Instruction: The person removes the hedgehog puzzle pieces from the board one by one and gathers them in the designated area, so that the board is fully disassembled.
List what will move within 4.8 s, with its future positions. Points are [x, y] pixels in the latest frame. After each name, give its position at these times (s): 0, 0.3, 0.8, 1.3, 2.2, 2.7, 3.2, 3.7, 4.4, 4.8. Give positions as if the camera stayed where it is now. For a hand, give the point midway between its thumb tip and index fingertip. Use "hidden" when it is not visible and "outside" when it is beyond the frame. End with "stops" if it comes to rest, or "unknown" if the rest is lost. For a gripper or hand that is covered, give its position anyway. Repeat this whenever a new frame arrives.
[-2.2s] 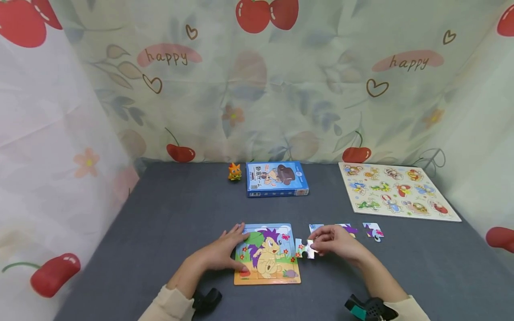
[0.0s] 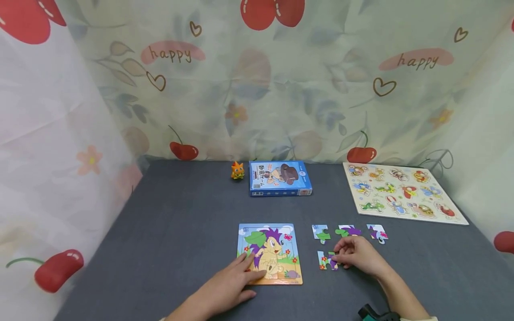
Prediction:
right hand: [330, 252] [329, 256] [329, 256] [317, 247] [268, 247] [270, 246] stops

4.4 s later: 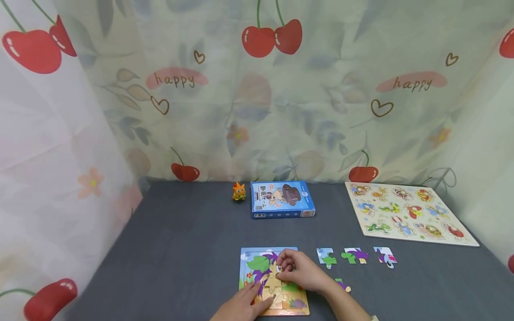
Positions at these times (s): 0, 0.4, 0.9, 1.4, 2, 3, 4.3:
puzzle piece with hedgehog torso: [272, 277] [273, 277] [273, 277] [274, 276] [291, 277] [345, 275] [368, 283]
right hand: [275, 266] [275, 266] [275, 267] [275, 264] [292, 259] [341, 262] [363, 269]

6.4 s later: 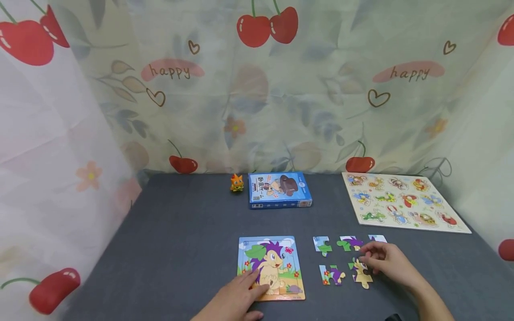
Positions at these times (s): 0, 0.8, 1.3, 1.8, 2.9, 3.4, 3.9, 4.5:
puzzle piece with hedgehog paw and flower: [288, 267] [288, 267] [288, 267] [286, 264] [285, 262] [301, 257] [328, 259] [350, 266]
left hand: [269, 300] [282, 294] [283, 295] [283, 296] [283, 296] [281, 289] unknown
right hand: [353, 252] [296, 245] [282, 255] [282, 258] [285, 251] [303, 248] [330, 251] [349, 253]

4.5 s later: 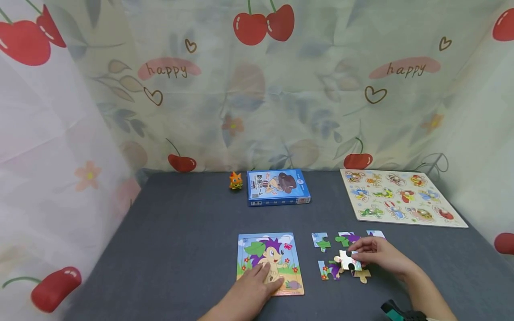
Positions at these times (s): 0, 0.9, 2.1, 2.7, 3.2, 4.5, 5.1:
puzzle piece with hedgehog paw and flower: [349, 261] [384, 262] [390, 264] stops
left hand: [281, 284] [281, 284] [281, 284] [281, 283] [281, 283] [259, 264] [252, 265]
right hand: [347, 249] [380, 249] [387, 254] [386, 257] [386, 256] [318, 242] [268, 251]

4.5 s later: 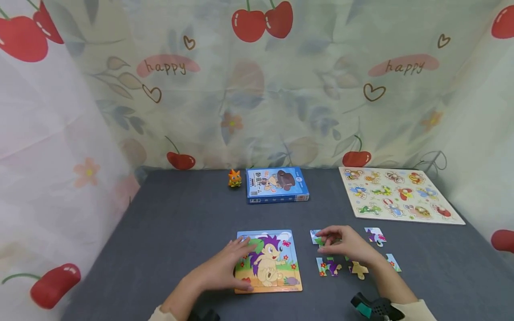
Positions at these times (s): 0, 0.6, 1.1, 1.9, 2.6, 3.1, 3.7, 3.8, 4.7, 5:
corner puzzle piece with red apples: [248, 279] [248, 279] [248, 279] [248, 279] [248, 276] [255, 273] [286, 274] [291, 276] [329, 292] [336, 298]
right hand: [316, 239] [267, 248] [250, 261] [250, 265] [249, 260] [258, 258] [286, 257] [290, 259] [324, 272] [332, 278]

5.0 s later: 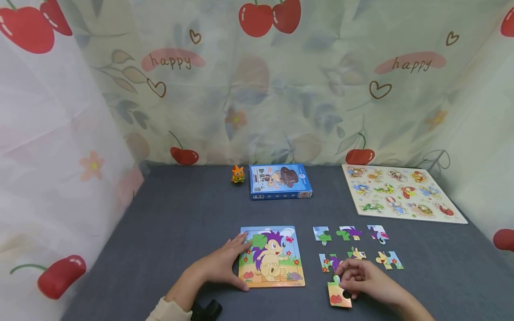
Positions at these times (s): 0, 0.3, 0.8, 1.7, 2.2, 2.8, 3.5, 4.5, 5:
right hand: [334, 275] [334, 277] [337, 282] [339, 286] [340, 286] [329, 266] [284, 256] [272, 265] [271, 265]

